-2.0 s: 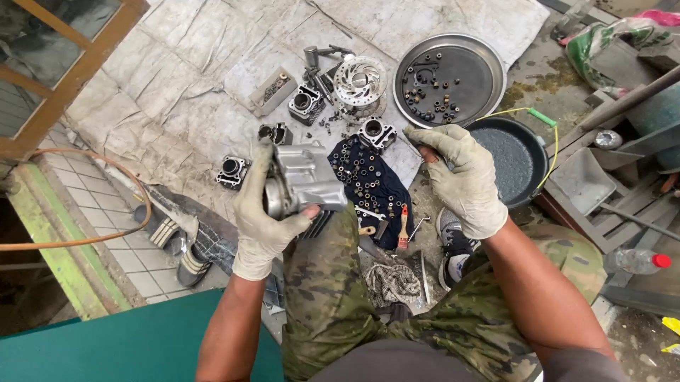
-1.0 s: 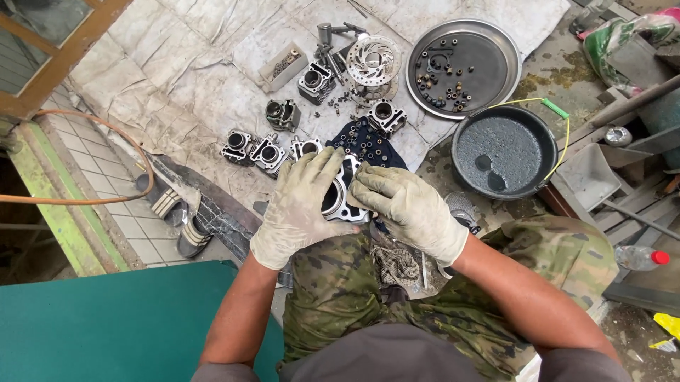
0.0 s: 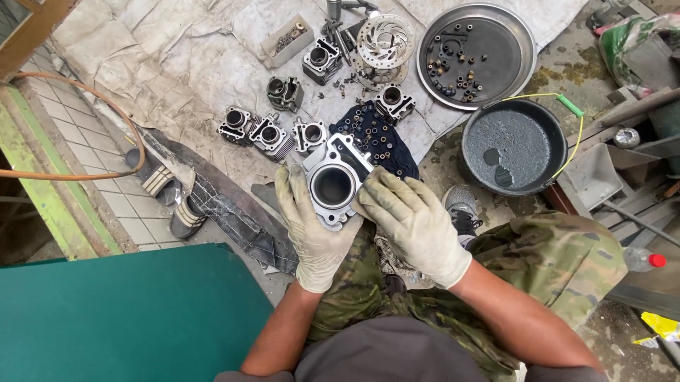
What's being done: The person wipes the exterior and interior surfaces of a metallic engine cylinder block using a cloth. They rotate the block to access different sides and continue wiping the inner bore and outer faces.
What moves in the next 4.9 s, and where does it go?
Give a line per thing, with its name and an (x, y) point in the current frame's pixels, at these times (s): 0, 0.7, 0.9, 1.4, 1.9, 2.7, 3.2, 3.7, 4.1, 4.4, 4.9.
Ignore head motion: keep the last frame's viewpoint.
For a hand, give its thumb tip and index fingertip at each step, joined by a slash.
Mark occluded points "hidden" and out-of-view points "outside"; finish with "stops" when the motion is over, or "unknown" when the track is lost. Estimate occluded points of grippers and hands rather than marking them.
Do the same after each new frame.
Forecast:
small gray-brown abrasive cloth: (364, 196) (381, 197) (369, 202) (358, 175) (354, 192) (403, 163) (389, 180) (388, 167) (380, 175) (369, 189) (391, 171)
left hand: (361, 199)/(298, 168) (338, 222)/(294, 144) (327, 219)/(280, 139) (312, 222)/(312, 136) (361, 214)/(280, 176) (367, 210)/(292, 172) (366, 209)/(295, 173) (368, 207)/(301, 173) (368, 205)/(301, 172) (361, 198)/(300, 171) (367, 209)/(298, 172)
right hand: (378, 211)/(360, 196) (405, 208)/(373, 195) (378, 222)/(365, 205) (363, 204)/(351, 181) (378, 221)/(342, 196) (423, 187)/(403, 166) (405, 197)/(377, 184) (396, 188)/(369, 179) (399, 204)/(363, 192) (373, 214)/(346, 201) (407, 205)/(370, 178)

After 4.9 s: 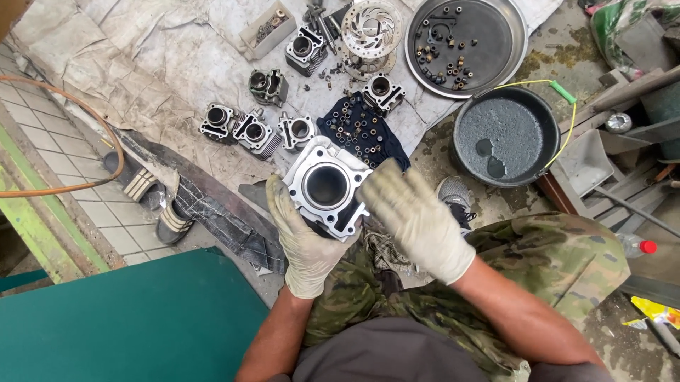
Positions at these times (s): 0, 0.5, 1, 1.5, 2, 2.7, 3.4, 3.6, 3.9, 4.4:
small gray-brown abrasive cloth: (382, 175) (383, 170) (362, 200) (379, 178) (395, 157) (376, 176) (374, 173) (371, 173) (380, 165) (371, 189)
right hand: (400, 209)/(361, 184) (376, 215)/(369, 179) (368, 226)/(344, 205) (360, 250)/(331, 230) (422, 193)/(381, 158) (384, 209)/(367, 183) (390, 202)/(355, 181) (380, 201)/(352, 180) (384, 200)/(362, 176) (380, 214)/(355, 190)

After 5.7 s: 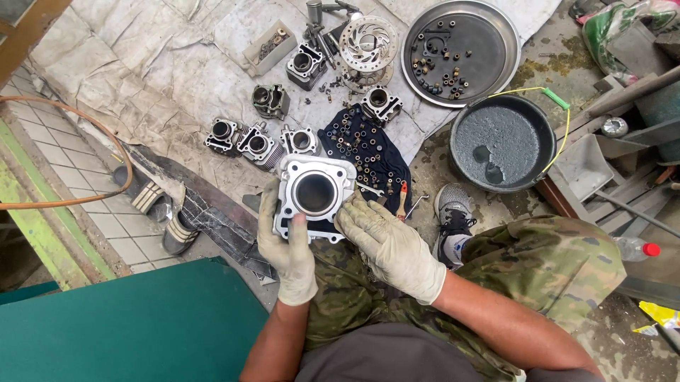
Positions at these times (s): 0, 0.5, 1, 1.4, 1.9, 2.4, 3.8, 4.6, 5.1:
small gray-brown abrasive cloth: (352, 206) (366, 177) (350, 208) (362, 178) (396, 183) (351, 173) (361, 192) (348, 166) (345, 172)
left hand: (303, 214)/(276, 190) (301, 191)/(293, 175) (297, 192)/(291, 177) (303, 193)/(301, 176) (297, 189)/(302, 173) (304, 186)/(311, 170) (300, 188)/(307, 174) stops
right hand: (363, 239)/(335, 216) (378, 208)/(349, 188) (366, 234)/(335, 220) (370, 223)/(351, 187) (399, 183)/(378, 164) (351, 196)/(341, 186) (396, 248)/(356, 203) (380, 226)/(347, 178) (330, 254)/(343, 180)

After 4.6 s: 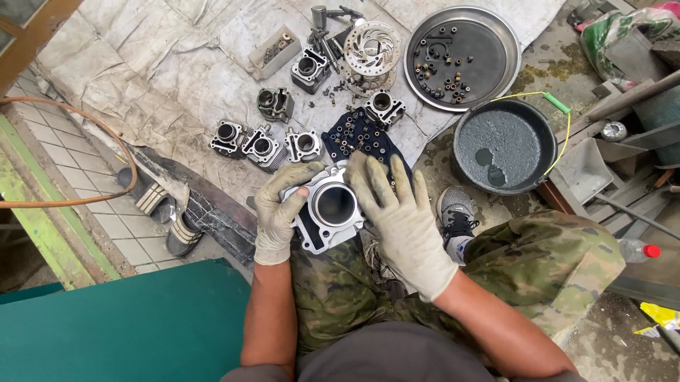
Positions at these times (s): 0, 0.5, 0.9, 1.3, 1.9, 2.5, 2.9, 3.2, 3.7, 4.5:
small gray-brown abrasive cloth: (357, 167) (356, 171) (346, 166) (339, 160) (356, 189) (355, 185) (360, 195) (356, 189) (352, 190) (352, 208)
left hand: (310, 186)/(316, 173) (312, 188)/(317, 173) (307, 188)/(313, 173) (303, 187)/(309, 174) (302, 189)/(309, 176) (311, 189)/(315, 175) (309, 188)/(313, 175) (307, 190)/(313, 175) (306, 189)/(312, 173) (285, 220)/(274, 202)
right hand: (388, 226)/(356, 178) (342, 252)/(353, 179) (345, 234)/(344, 169) (349, 222)/(351, 156) (353, 267)/(352, 200) (355, 267)/(350, 190) (359, 278)/(354, 204) (354, 265)/(351, 193) (345, 252)/(348, 196) (363, 241)/(347, 214)

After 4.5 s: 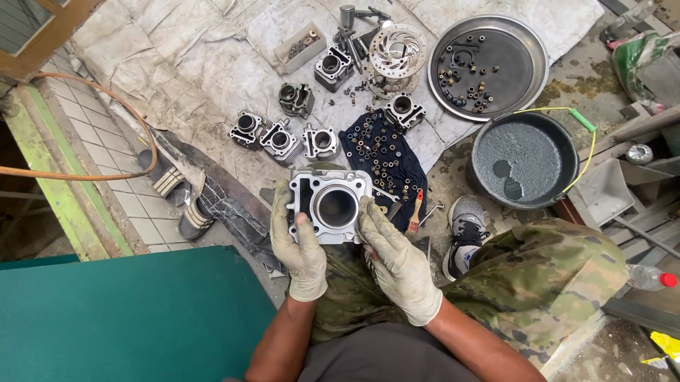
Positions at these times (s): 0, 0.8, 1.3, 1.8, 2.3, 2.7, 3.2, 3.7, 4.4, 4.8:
small gray-brown abrasive cloth: (365, 208) (361, 201) (378, 195) (354, 169) (356, 173) (359, 170) (356, 169) (355, 163) (369, 188) (388, 222)
left hand: (299, 215)/(290, 196) (321, 173)/(326, 157) (319, 173)/(325, 160) (323, 172)/(330, 160) (324, 171)/(332, 161) (325, 178)/(333, 163) (324, 173)/(328, 162) (327, 172)/(332, 160) (324, 174)/(329, 165) (321, 174)/(326, 164)
right hand: (373, 242)/(360, 214) (382, 230)/(360, 214) (397, 219)/(382, 196) (376, 227)/(345, 174) (395, 222)/(352, 180) (381, 225)/(353, 171) (345, 246)/(353, 171) (351, 239)/(353, 170) (352, 257)/(362, 195) (399, 263)/(383, 237)

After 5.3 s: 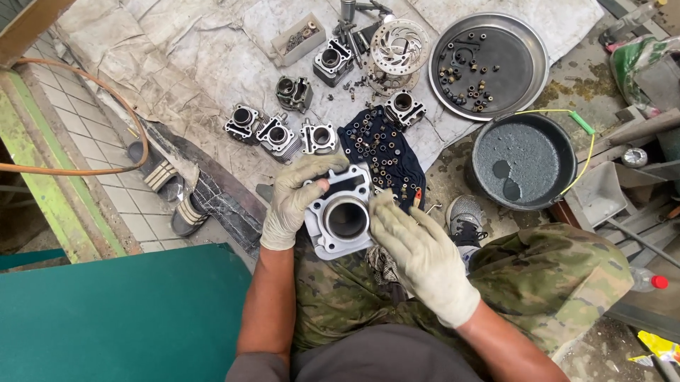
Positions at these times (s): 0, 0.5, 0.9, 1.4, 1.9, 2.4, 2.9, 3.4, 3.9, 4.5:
large silver engine cylinder block: (342, 212) (351, 215) (348, 216) (348, 217) (350, 218) (353, 216) (356, 215) (356, 216) (357, 217) (359, 211)
small gray-brown abrasive cloth: (381, 205) (371, 179) (358, 180) (360, 180) (351, 182) (366, 181) (360, 180) (368, 180) (354, 187) (412, 167)
left hand: (332, 180)/(339, 167) (346, 182)/(353, 168) (332, 169)/(350, 168) (335, 170)/(355, 171) (338, 170)/(355, 171) (339, 166)/(357, 170) (341, 164)/(358, 168) (339, 166)/(360, 171) (349, 167)/(367, 169) (335, 168)/(358, 166)
right hand: (401, 245)/(369, 223) (383, 204)/(366, 197) (358, 195)/(347, 197) (373, 195)/(355, 198) (364, 199)/(341, 200) (378, 199)/(354, 198) (378, 194)/(351, 198) (379, 200)/(363, 201) (366, 206)/(354, 209) (427, 169)/(415, 166)

